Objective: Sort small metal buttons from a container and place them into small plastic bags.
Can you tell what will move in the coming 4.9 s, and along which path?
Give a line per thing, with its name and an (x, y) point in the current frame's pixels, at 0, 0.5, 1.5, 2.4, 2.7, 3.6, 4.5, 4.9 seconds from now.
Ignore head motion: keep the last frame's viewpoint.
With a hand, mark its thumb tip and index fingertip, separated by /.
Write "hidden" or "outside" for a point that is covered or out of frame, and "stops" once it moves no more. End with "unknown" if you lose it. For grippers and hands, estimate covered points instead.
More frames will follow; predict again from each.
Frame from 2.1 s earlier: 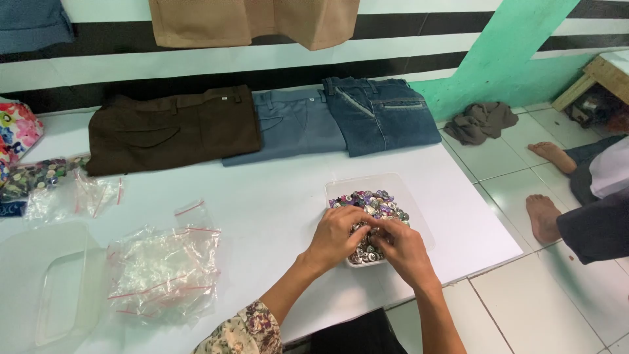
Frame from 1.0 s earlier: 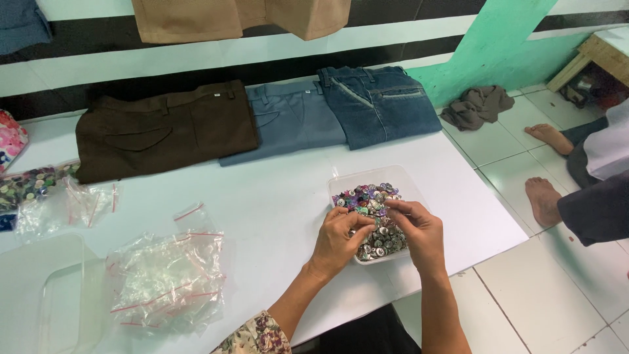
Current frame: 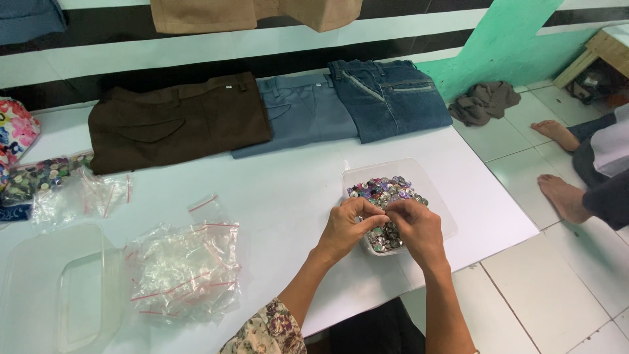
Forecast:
small metal button: (383, 215) (384, 211) (387, 218) (333, 192) hidden hidden (284, 211) (284, 211)
small metal button: (386, 211) (393, 208) (393, 220) (354, 205) (294, 217) stops
left hand: (385, 219)/(382, 216) (384, 214)/(387, 212) (388, 220)/(390, 212) (333, 194)/(334, 188) (283, 212)/(286, 208) (281, 213)/(286, 202) (379, 224)/(382, 218) (371, 225)/(376, 217)
right hand: (387, 215)/(385, 208) (398, 215)/(395, 205) (390, 223)/(388, 206) (356, 211)/(354, 198) (298, 219)/(293, 211) (300, 216)/(296, 204) (383, 225)/(381, 215) (383, 224)/(379, 217)

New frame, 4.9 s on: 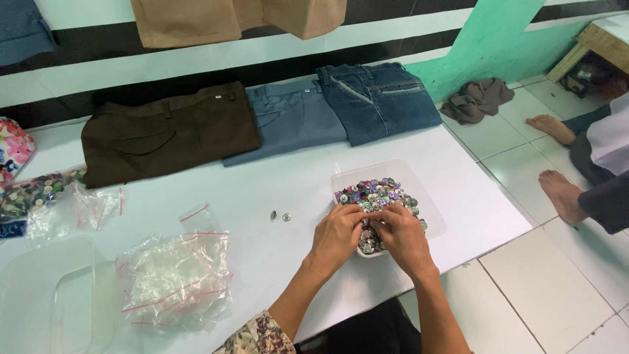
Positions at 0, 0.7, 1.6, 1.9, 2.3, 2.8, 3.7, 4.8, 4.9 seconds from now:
left hand: (361, 225)/(366, 217) (366, 222)/(365, 222) (373, 218)/(375, 215) (377, 225)/(379, 216) (374, 221)/(378, 215) (377, 220)/(379, 217) (379, 223)/(376, 217) (276, 234)/(279, 229) (276, 235)/(278, 229)
right hand: (373, 223)/(368, 217) (381, 215)/(378, 208) (378, 222)/(379, 214) (376, 226)/(377, 211) (380, 227)/(380, 214) (381, 223)/(381, 212) (382, 223)/(381, 215) (296, 236)/(290, 231) (295, 236)/(289, 230)

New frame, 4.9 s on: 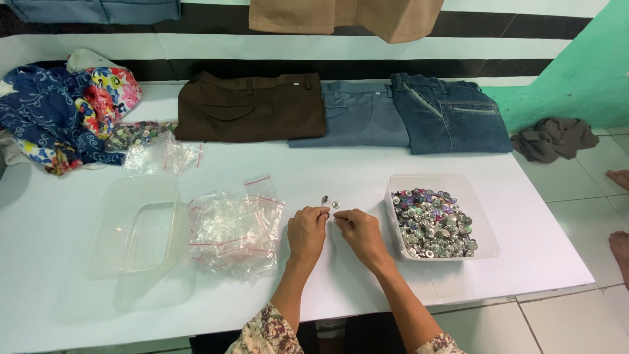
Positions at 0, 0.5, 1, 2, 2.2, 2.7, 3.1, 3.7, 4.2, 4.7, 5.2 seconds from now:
left hand: (324, 216)/(327, 211) (324, 214)/(325, 206) (334, 206)/(336, 198) (402, 215)/(407, 214) (403, 216)/(406, 216) (403, 214)/(405, 213) (422, 213)/(418, 209) (420, 214)/(428, 212) (419, 216)/(429, 211) (426, 223)/(428, 218) (423, 223)/(429, 218)
right hand: (342, 221)/(337, 215) (339, 217)/(338, 210) (349, 242)/(346, 228) (427, 221)/(422, 208) (426, 221)/(421, 210) (434, 218)/(426, 210) (435, 216)/(427, 209) (437, 219)/(435, 209) (439, 221)/(433, 211) (439, 225)/(435, 211) (431, 229)/(429, 212)

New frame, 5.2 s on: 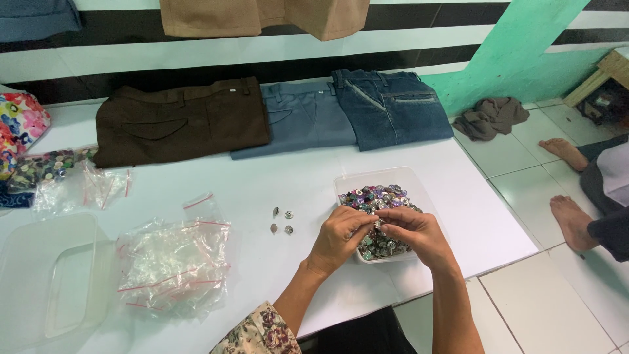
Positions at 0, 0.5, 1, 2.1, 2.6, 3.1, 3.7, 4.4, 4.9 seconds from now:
small metal button: (374, 220) (374, 220) (289, 228) hidden hidden (272, 242) stops
small metal button: (379, 224) (379, 221) (380, 217) (284, 248) stops
small metal button: hidden hidden hidden hidden hidden hidden hidden (376, 230) (331, 243)
left hand: (373, 224)/(378, 218) (370, 222)/(373, 216) (289, 229)/(285, 229) (273, 241)/(271, 236) (308, 236)/(310, 230) (366, 242)/(358, 231) (367, 237)/(367, 233) (372, 238)/(377, 232) (366, 235)/(362, 232)
right hand: (382, 229)/(378, 211) (377, 225)/(374, 214) (378, 222)/(383, 215) (289, 251)/(290, 248) (363, 242)/(362, 231) (373, 240)/(369, 229) (379, 234)/(379, 226) stops

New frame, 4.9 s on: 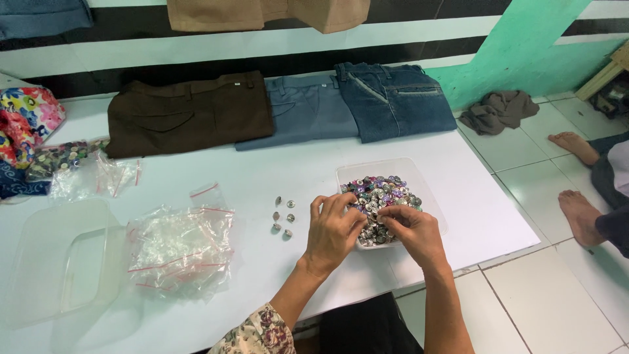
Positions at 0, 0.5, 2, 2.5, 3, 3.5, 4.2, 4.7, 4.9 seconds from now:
small metal button: (331, 229) (282, 242) hidden (278, 246) stops
small metal button: (379, 216) (373, 208) hidden (292, 238) stops
left hand: (365, 220)/(361, 218) (281, 244)/(275, 244) (305, 232)/(306, 225) (375, 209)/(376, 206) (370, 199)/(372, 197) (372, 210)/(373, 206) (373, 208)/(375, 208) (373, 208)/(373, 205) (374, 206)/(373, 203)
right hand: (382, 222)/(379, 212) (376, 213)/(373, 204) (326, 253)/(319, 246) (401, 199)/(398, 192) (383, 195)/(382, 189) (384, 199)/(382, 194) (385, 202)/(379, 195) (384, 198)/(383, 196) (386, 193)/(386, 191)

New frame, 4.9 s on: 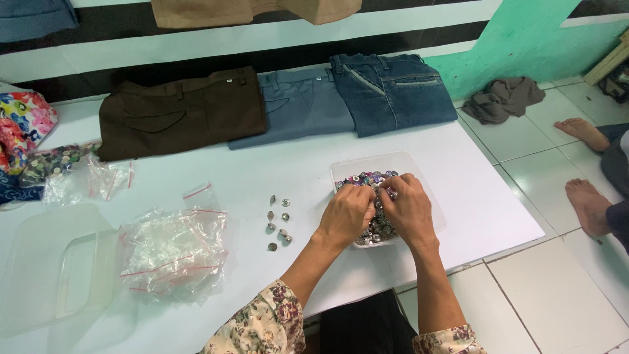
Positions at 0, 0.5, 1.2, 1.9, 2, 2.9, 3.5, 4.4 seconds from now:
small metal button: hidden (336, 214) (270, 266) hidden hidden (265, 260) stops
small metal button: hidden (380, 187) (336, 231) (288, 258) stops
small clear zip bag: hidden hidden hidden hidden hidden (209, 226) (271, 194) (260, 199)
left hand: (370, 204)/(369, 201) (332, 222)/(336, 211) (265, 273)/(269, 264) (263, 266)/(266, 254) (260, 267)/(264, 254) (238, 290)/(246, 281) (263, 188)/(265, 186) (265, 200)/(256, 191)
right hand: (383, 190)/(383, 188) (382, 189)/(383, 186) (338, 237)/(337, 231) (288, 261)/(287, 256) (287, 260)/(285, 252) (221, 224)/(223, 227) (283, 183)/(279, 177) (263, 202)/(261, 201)

